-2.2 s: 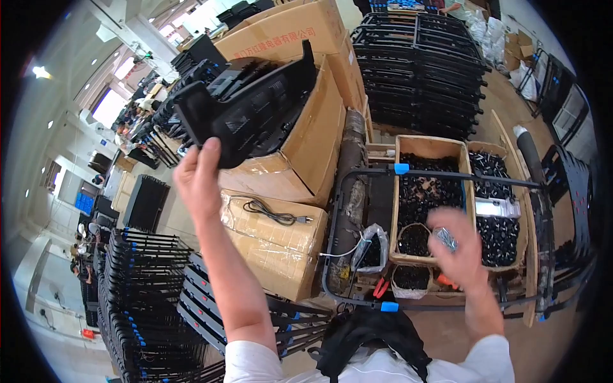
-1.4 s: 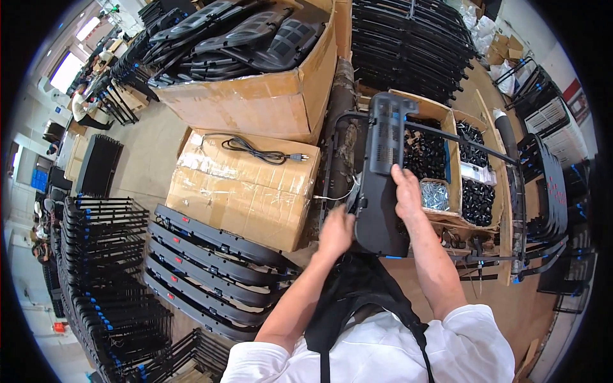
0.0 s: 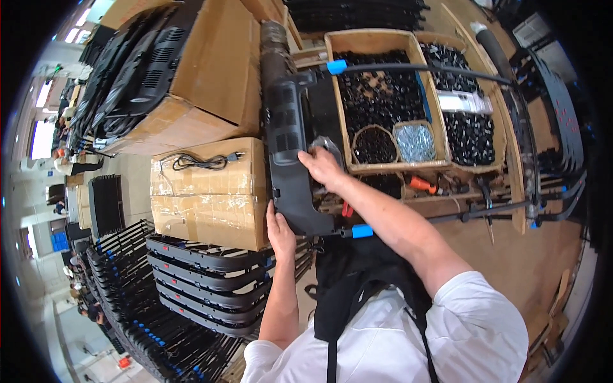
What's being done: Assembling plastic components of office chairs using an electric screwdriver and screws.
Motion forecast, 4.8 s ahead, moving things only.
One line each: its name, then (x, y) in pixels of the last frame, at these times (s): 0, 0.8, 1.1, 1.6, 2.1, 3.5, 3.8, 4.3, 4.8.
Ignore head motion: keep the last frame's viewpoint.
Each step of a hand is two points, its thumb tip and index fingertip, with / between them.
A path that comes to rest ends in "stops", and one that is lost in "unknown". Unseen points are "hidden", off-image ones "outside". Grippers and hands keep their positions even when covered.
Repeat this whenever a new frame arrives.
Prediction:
orange power screwdriver: (422, 185) (422, 185) (421, 187) (444, 205) (483, 260) (355, 159) (303, 128) (271, 130) (269, 126)
handful of small black screws: hidden (389, 191) (389, 191) (383, 192) (392, 188) (323, 179) (293, 193) hidden hidden
left hand: (278, 215)/(272, 203) (372, 202)/(379, 198) (375, 198)/(378, 194) (383, 188)/(381, 195) (392, 177)/(395, 183) (311, 163)/(326, 161) (290, 180)/(303, 186) (284, 203)/(277, 201) (289, 197)/(281, 196)
right hand: (301, 153)/(307, 153) (416, 204)/(410, 207) (408, 181)/(403, 185) (436, 200)/(433, 194) (456, 260)/(473, 237) (343, 171)/(345, 135) (295, 144)/(293, 113) (269, 147)/(263, 123) (267, 146)/(260, 123)

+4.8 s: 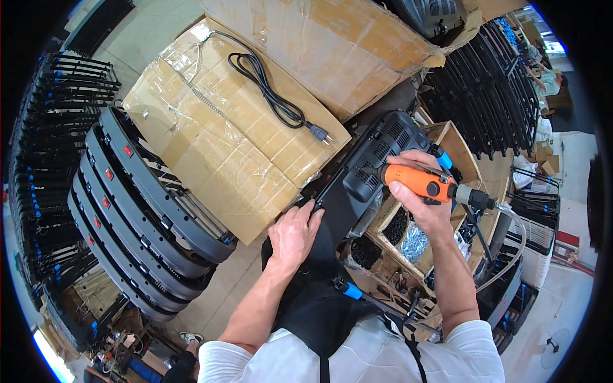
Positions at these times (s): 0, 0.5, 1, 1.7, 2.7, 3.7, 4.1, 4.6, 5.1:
orange power screwdriver: (423, 184) (410, 186) (387, 181) (429, 220) (393, 331) (382, 324) (379, 315) (363, 303) (359, 306)
handful of small black screws: hidden hidden hidden (312, 252) (328, 313) (312, 301) (308, 299) (303, 296) (297, 293)
left hand: (320, 213)/(311, 203) (320, 215)/(312, 205) (321, 214)/(313, 203) (312, 231)/(320, 229) (329, 284)/(337, 292) (316, 279)/(328, 284) (332, 255)/(341, 244) (326, 258)/(333, 245) (303, 269)/(311, 275)
right hand: (394, 186)/(404, 156) (380, 189)/(389, 158) (362, 189)/(362, 164) (404, 224)/(420, 189) (372, 332)/(387, 312) (359, 320)/(379, 301) (356, 312)/(369, 292) (342, 305)/(349, 284) (340, 306)/(343, 289)

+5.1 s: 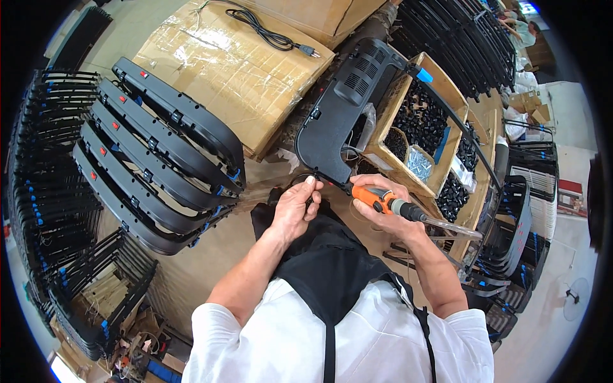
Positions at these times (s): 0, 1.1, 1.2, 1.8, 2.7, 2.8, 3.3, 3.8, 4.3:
orange power screwdriver: (377, 200) (382, 206) (382, 206) (355, 188) (377, 175) (382, 166) (367, 133) (344, 133) (340, 132)
handful of small black screws: (309, 202) (323, 199) (323, 199) (321, 207) (314, 188) (318, 179) (319, 157) hidden hidden
left hand: (312, 180)/(322, 188) (321, 177)/(334, 181) (321, 177)/(335, 181) (325, 188)/(334, 196) (309, 165)/(318, 170) (311, 155)/(321, 159) (309, 137)/(323, 141) (321, 153)/(332, 160) (326, 153)/(334, 161)
right hand: (358, 205)/(357, 185) (356, 212)/(359, 182) (355, 212)/(358, 182) (333, 190)/(335, 169) (349, 184)/(350, 153) (357, 177)/(359, 145) (340, 143)/(340, 112) (323, 141)/(319, 120) (319, 139)/(314, 118)

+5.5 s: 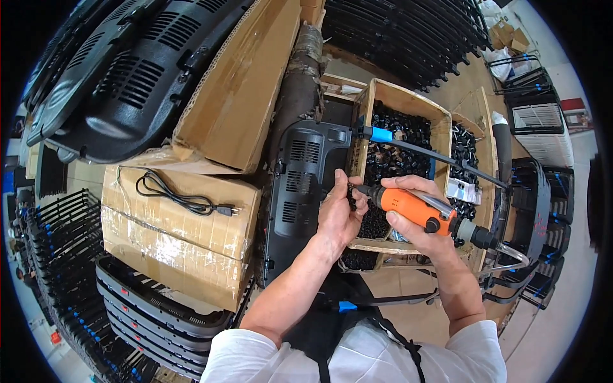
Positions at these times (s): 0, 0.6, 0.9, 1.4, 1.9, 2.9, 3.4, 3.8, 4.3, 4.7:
orange power screwdriver: (420, 211) (410, 126) (391, 117) (380, 93) (372, 92) (395, 111) (378, 102) (356, 94) (339, 96) (340, 95)
handful of small black screws: (351, 201) (368, 196) (356, 191) (352, 179) (353, 172) (348, 160) (341, 149) (349, 154) (344, 178) (331, 182)
left hand: (336, 171)/(357, 181) (365, 174)/(378, 174) (354, 171)/(364, 167) (344, 158)/(353, 155) (341, 152)/(348, 153) (333, 139)/(344, 140) (326, 128)/(335, 124) (331, 139)/(345, 136) (337, 158)/(350, 157) (323, 160)/(332, 159)
right hand: (389, 218)/(398, 182) (383, 136)/(390, 106) (370, 128)/(372, 104) (362, 117)/(359, 94) (359, 120)/(355, 101) (369, 131)/(363, 100) (358, 124)/(353, 92) (338, 114)/(336, 86) (328, 120)/(321, 102) (326, 120)/(322, 101)

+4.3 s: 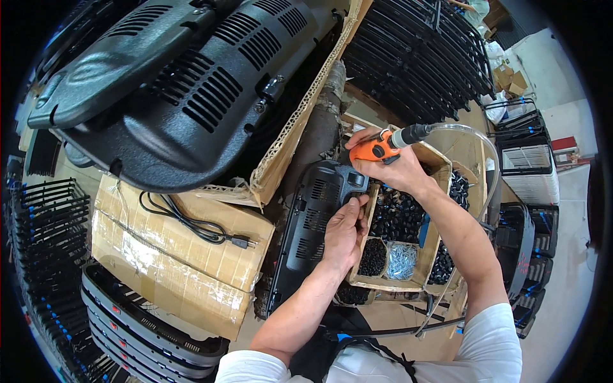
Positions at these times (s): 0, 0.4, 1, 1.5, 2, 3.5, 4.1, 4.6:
black vented plastic cover: (312, 225) (312, 225) (312, 225) (312, 225) (312, 225) (312, 225) (298, 246) (277, 263)
black tubular frame with blue clips: (479, 226) (479, 226) (479, 226) (479, 226) (479, 226) (483, 245) (456, 224) (490, 229)
orange power screwdriver: (377, 147) (379, 147) (386, 186) (359, 183) (338, 174) (400, 308) (387, 288) (387, 288)
handful of small black screws: (358, 220) (346, 223) (332, 207) (323, 204) (345, 234) hidden hidden hidden
left hand: (354, 201)/(366, 201) (342, 202)/(349, 201) (315, 187)/(326, 187) (309, 185)/(319, 182) (333, 220)/(344, 217) (365, 322)/(343, 325) (373, 332)/(364, 332) (332, 341)/(339, 336)
right hand: (359, 167)/(354, 147) (357, 166)/(354, 146) (359, 203)/(356, 163) (336, 200)/(336, 162) (318, 190)/(317, 170) (396, 305)/(391, 302) (437, 192)/(440, 178) (485, 201)/(482, 200)

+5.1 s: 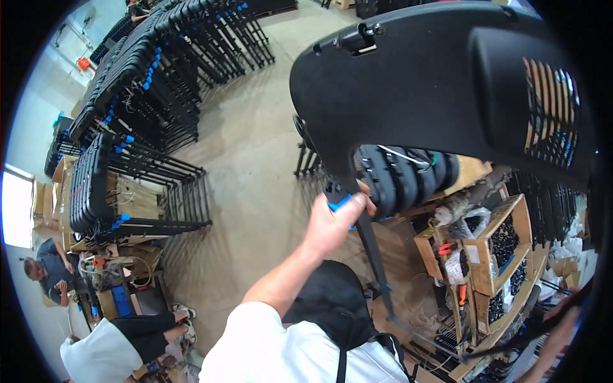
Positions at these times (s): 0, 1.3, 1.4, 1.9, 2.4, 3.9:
black vented plastic cover: (431, 86) (281, 119) hidden hidden hidden hidden
black tubular frame with blue clips: (479, 287) (296, 207) hidden hidden hidden hidden
black tubular frame with blue clips and red switch: hidden outside outside outside outside (521, 268)
left hand: (361, 197)/(366, 190) (297, 242)/(293, 249) (318, 249)/(312, 254) (444, 297)/(440, 297) outside (442, 190)/(439, 179)
right hand: (571, 303)/(570, 292) (408, 341)/(405, 344) (436, 365)/(429, 368) outside outside/(391, 376) (457, 353)/(455, 350)

